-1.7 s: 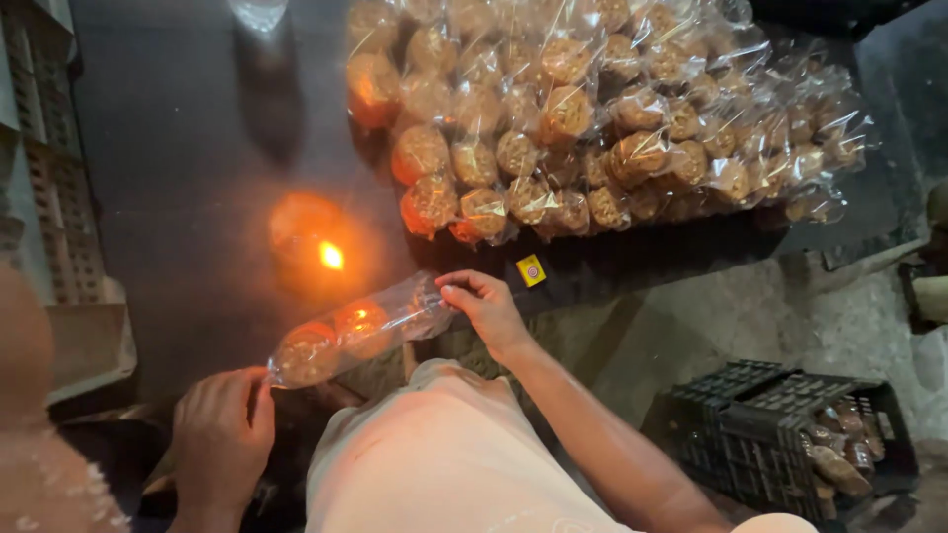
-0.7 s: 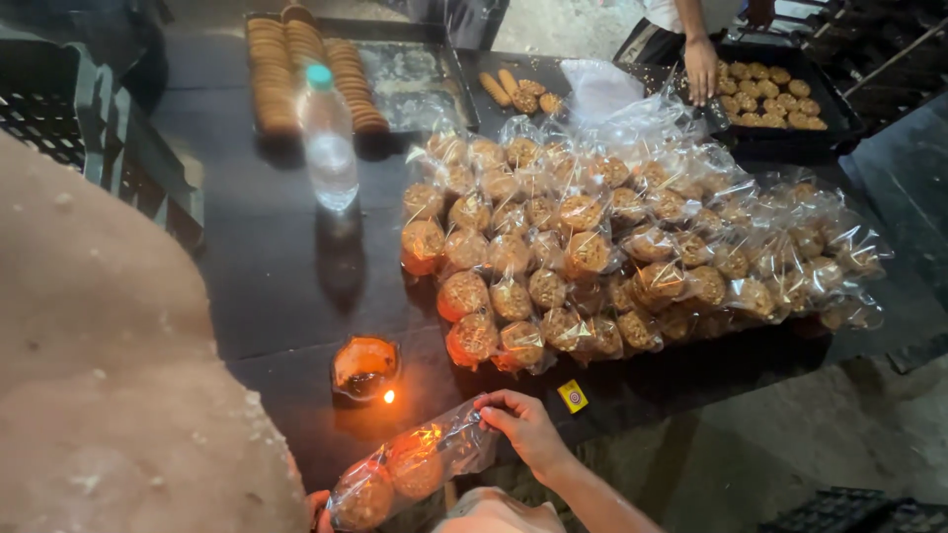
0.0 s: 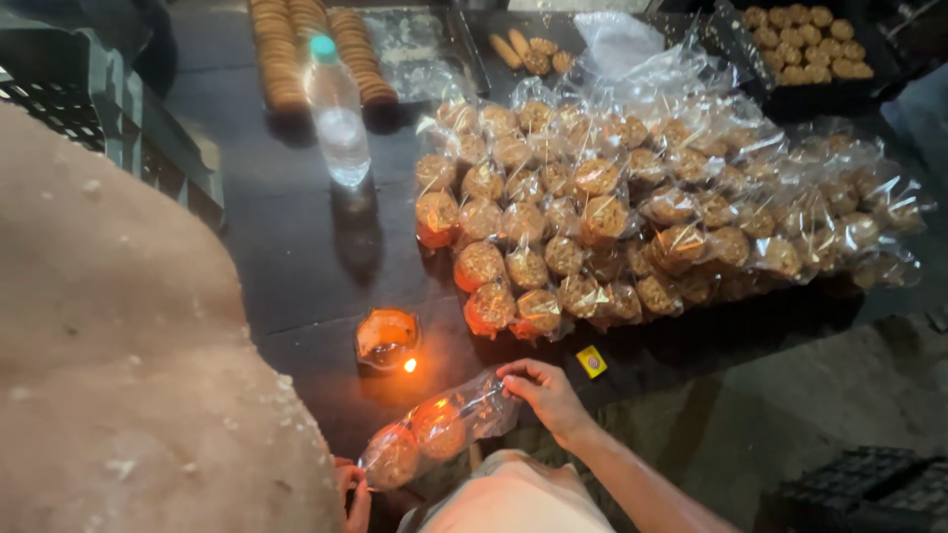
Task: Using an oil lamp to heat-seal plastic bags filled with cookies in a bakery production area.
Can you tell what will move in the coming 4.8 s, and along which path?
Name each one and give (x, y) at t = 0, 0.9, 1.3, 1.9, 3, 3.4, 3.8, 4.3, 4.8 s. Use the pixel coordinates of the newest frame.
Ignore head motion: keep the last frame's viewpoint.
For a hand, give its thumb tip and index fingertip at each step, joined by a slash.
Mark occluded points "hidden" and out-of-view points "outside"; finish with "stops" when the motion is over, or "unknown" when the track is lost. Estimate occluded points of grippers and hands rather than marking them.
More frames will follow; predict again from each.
clear plastic bag of cookies: (422, 438) (436, 430) (433, 430) (430, 442) (397, 456) (374, 477) (416, 483) (421, 516) (386, 438)
left hand: (364, 484)/(358, 478) (436, 444)/(407, 410) (441, 466)/(412, 420) (411, 471)/(397, 447) (437, 455)/(437, 443) (446, 461)/(443, 455) (381, 494)/(384, 463) (375, 496)/(381, 493) (327, 406)/(337, 425)
right hand: (509, 380)/(499, 373) (498, 393)/(490, 387) (503, 396)/(492, 391) (506, 402)/(496, 396) (504, 434)/(501, 376) (424, 476)/(397, 426) (427, 463)/(402, 442) (447, 462)/(458, 468) (412, 357)/(418, 370)

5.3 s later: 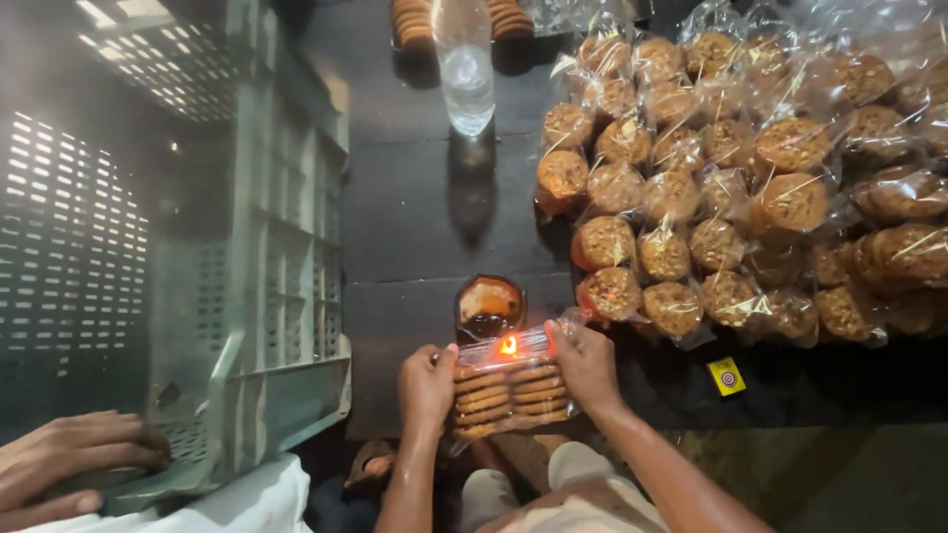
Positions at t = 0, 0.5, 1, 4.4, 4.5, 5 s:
clear plastic bag of cookies: (508, 391) (503, 434) (530, 372) (585, 417) (573, 438) (526, 465)
left hand: (452, 347)/(449, 367) (500, 422)/(471, 361) (605, 425)/(537, 336) unknown
right hand: (551, 326)/(556, 345) (556, 407)/(566, 405) (554, 332)/(560, 317) (604, 410)/(586, 404) (605, 414)/(591, 407) (556, 444)/(549, 428)

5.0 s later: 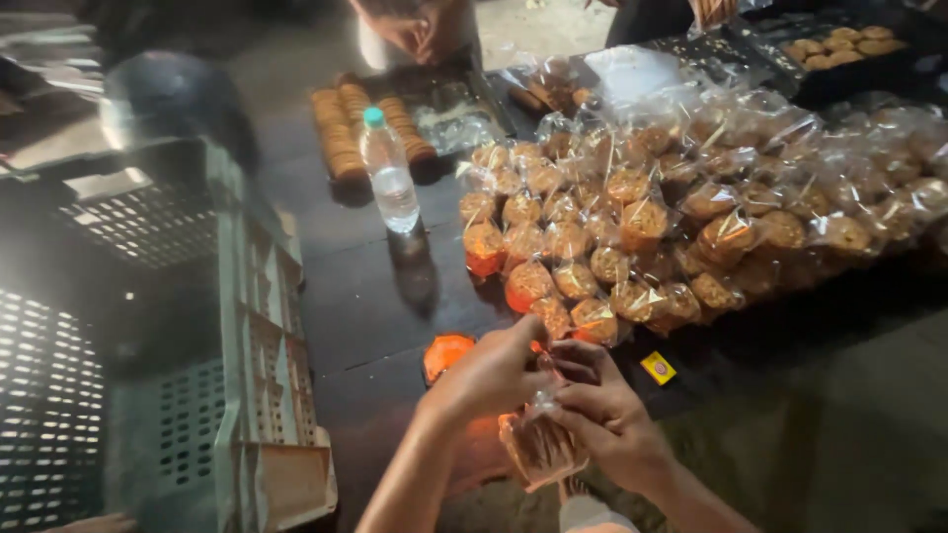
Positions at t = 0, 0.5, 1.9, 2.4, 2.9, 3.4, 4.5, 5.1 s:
clear plastic bag of cookies: (541, 440) (535, 454) (526, 455) (517, 418) (539, 488) (539, 470) (265, 469) hidden
left hand: (555, 374)/(545, 352) (515, 418)/(518, 419) (511, 431)/(495, 407) (480, 448)/(429, 411) (498, 422)/(513, 430) (498, 414)/(488, 413) (344, 469)/(317, 468) (504, 261)/(451, 243)
right hand: (557, 410)/(549, 399) (540, 412)/(532, 417) (511, 415)/(511, 408) (549, 404)/(528, 382) (542, 469)/(521, 445) (524, 443)/(492, 435) (243, 493)/(214, 460) (500, 177)/(505, 181)

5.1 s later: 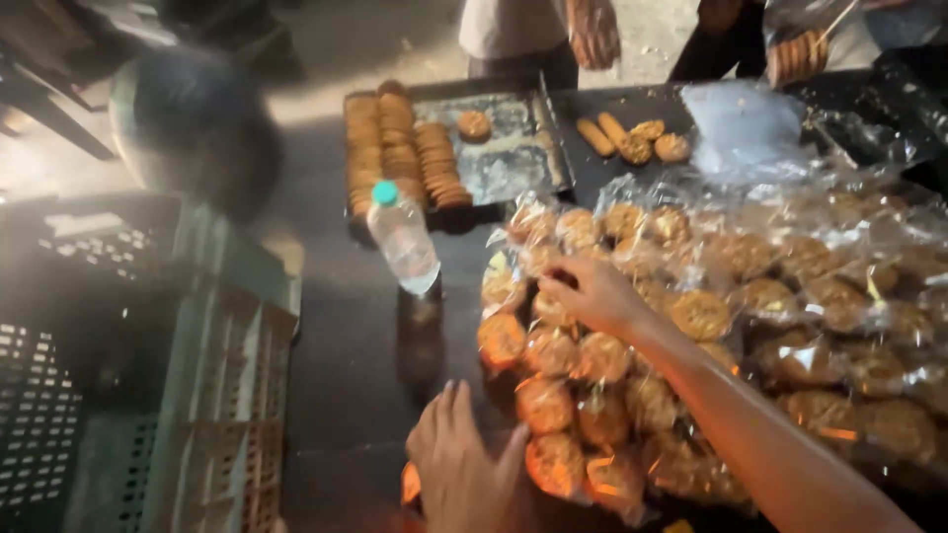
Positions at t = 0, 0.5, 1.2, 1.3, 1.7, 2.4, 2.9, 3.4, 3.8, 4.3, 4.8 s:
clear plastic bag of cookies: (502, 314) (523, 319) (578, 367) (570, 434) outside outside outside outside outside outside outside
left hand: (518, 426)/(455, 384) (518, 361)/(507, 363) (550, 366)/(536, 373) (551, 428)/(535, 430) outside outside (425, 532)/outside outside outside outside outside
right hand: (540, 288)/(547, 287) (518, 268)/(502, 252) (638, 339)/(635, 215) (586, 442)/(558, 317) outside outside (524, 512)/outside (522, 507)/(530, 528) outside outside outside

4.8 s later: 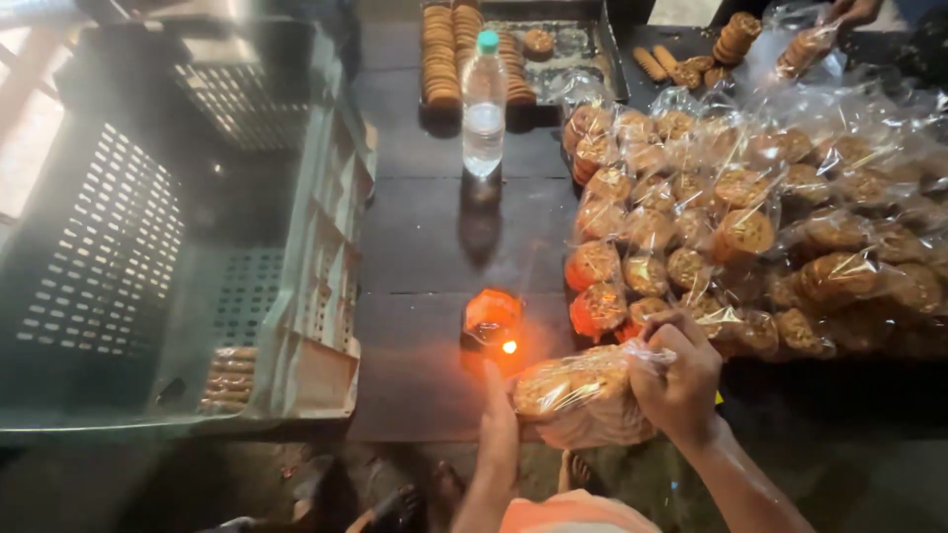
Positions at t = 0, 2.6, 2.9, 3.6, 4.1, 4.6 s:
clear plastic bag of cookies: (588, 397) hidden (606, 402) (648, 392) (584, 427) (588, 451)
right hand: (639, 347)/(649, 351) (569, 349)/(559, 336) (628, 379)/(611, 371) (669, 358)/(653, 353) (611, 404)/(600, 393) (592, 398)/(583, 389)

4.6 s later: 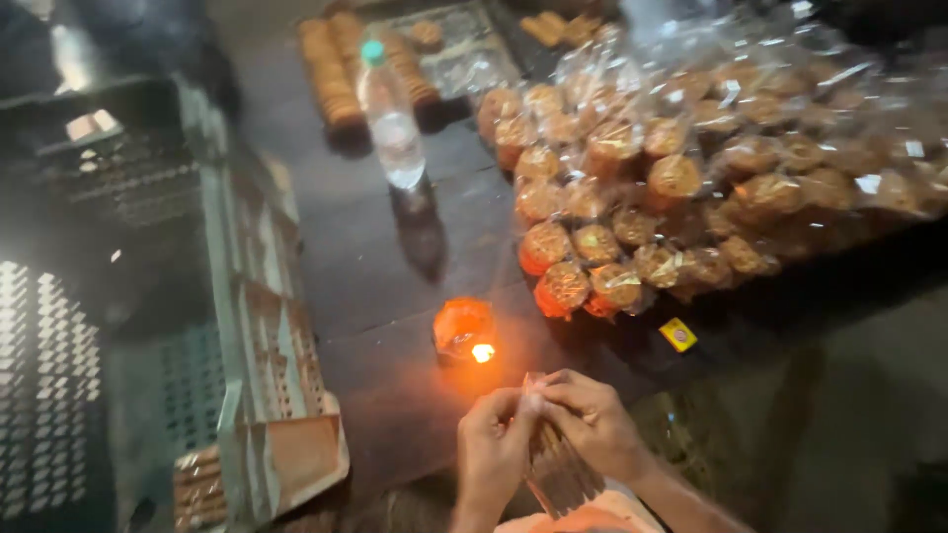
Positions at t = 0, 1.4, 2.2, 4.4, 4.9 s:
clear plastic bag of cookies: (554, 462) (498, 433) (503, 425) hidden hidden
left hand: (535, 401)/(537, 401) (477, 396)/(455, 381) (489, 446)/(459, 385) unknown
right hand: (545, 407)/(535, 399) (493, 382)/(499, 381) (551, 424)/(512, 394) (501, 347)/(482, 260) (564, 196)/(559, 172)

